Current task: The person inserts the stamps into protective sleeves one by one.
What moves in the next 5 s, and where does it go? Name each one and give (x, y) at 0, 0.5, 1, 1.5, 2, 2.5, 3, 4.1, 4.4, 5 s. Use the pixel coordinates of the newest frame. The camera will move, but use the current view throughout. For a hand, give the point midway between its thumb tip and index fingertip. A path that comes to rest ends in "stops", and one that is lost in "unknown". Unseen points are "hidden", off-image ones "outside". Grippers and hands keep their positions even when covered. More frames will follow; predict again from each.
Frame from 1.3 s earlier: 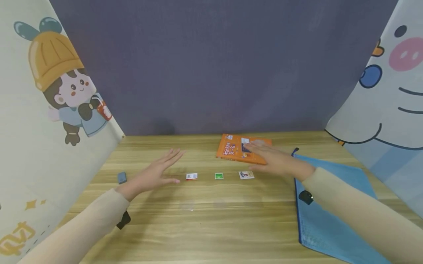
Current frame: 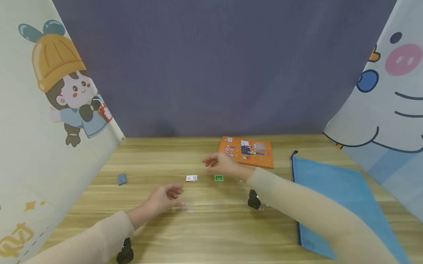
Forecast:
white and red stamp: (192, 178) (192, 178) (192, 178) (191, 178) (192, 178) (190, 174) (193, 167) (221, 145) (225, 143) (227, 143)
clear plastic stamp sleeve: (189, 208) (189, 208) (189, 208) (189, 208) (189, 208) (190, 207) (193, 203) (208, 156) (212, 154) (215, 151)
left hand: (185, 198) (186, 203) (186, 205) (186, 205) (186, 208) (188, 208) (189, 203) (206, 155) (209, 151) (215, 149)
right hand: (205, 167) (196, 173) (195, 178) (194, 179) (195, 181) (194, 173) (198, 166) (225, 144) (230, 144) (232, 145)

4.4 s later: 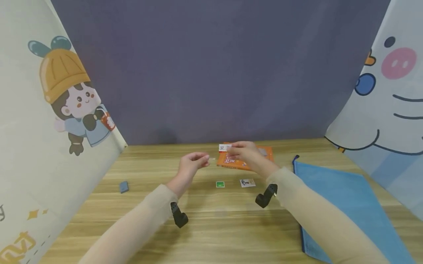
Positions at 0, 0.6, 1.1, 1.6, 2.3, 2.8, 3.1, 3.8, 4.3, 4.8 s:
clear plastic stamp sleeve: (212, 159) (215, 156) (215, 155) (215, 155) (217, 154) (216, 153) (217, 152) (218, 153) (220, 154) (222, 154)
left hand: (210, 156) (215, 154) (215, 153) (217, 154) (217, 153) (218, 152) (219, 151) (220, 152) (222, 154) (224, 155)

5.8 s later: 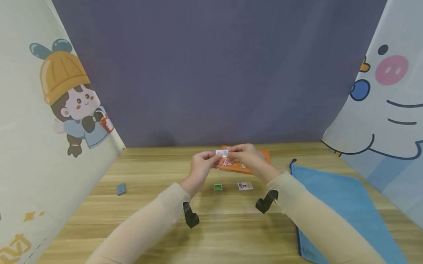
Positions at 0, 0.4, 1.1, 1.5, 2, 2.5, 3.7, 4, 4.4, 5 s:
white and red stamp: (222, 153) (222, 153) (223, 152) (225, 152) (223, 152) (223, 153) (219, 155) (217, 157) (212, 160) (204, 167)
clear plastic stamp sleeve: (220, 155) (220, 154) (221, 153) (222, 153) (220, 153) (221, 154) (218, 155) (216, 157) (212, 160) (204, 167)
left hand: (223, 155) (224, 155) (224, 154) (219, 154) (218, 155) (218, 155) (215, 156) (212, 159) (207, 161) (200, 167)
right hand: (229, 153) (229, 153) (229, 152) (231, 151) (230, 152) (230, 152) (226, 151) (223, 154) (219, 158) (210, 164)

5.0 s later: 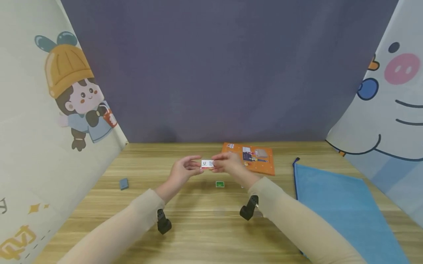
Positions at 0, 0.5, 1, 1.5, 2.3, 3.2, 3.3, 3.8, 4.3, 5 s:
white and red stamp: (208, 164) (201, 170) (197, 175) (197, 183) (195, 188) stops
clear plastic stamp sleeve: (208, 164) (201, 170) (197, 175) (197, 183) (195, 188) stops
left hand: (203, 165) (198, 170) (195, 177) (193, 184) (192, 191) (192, 191) (193, 190) (209, 197) (220, 208) (221, 212)
right hand: (214, 162) (207, 168) (203, 177) (203, 184) (201, 190) (204, 186) (206, 183) (214, 181) (221, 184) (222, 186)

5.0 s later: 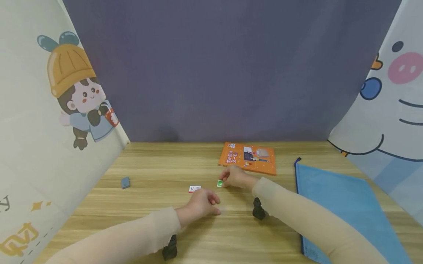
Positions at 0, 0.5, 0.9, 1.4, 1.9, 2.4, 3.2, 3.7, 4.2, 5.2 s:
green stamp: (221, 183) (221, 183) (221, 178) (226, 165) (227, 151) (230, 142) (228, 142) (227, 145) (227, 145) (227, 148)
clear plastic stamp sleeve: (223, 212) (223, 211) (223, 209) (221, 187) (222, 167) (220, 155) (219, 149) (221, 147) stops
left hand: (221, 211) (222, 214) (221, 212) (220, 185) (221, 166) (221, 154) (220, 148) (222, 147) stops
right hand: (223, 185) (223, 185) (224, 181) (227, 167) (229, 151) (231, 143) (230, 143) (230, 145) (229, 146) (229, 150)

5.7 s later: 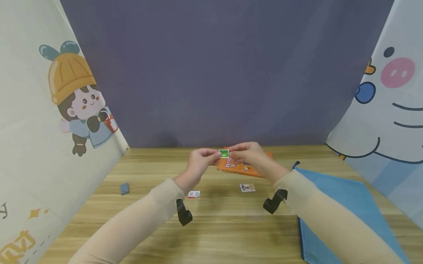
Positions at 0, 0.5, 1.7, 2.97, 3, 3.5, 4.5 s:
left hand: (222, 154) (224, 155) (224, 156) (220, 156) (220, 156) (220, 157) (219, 162)

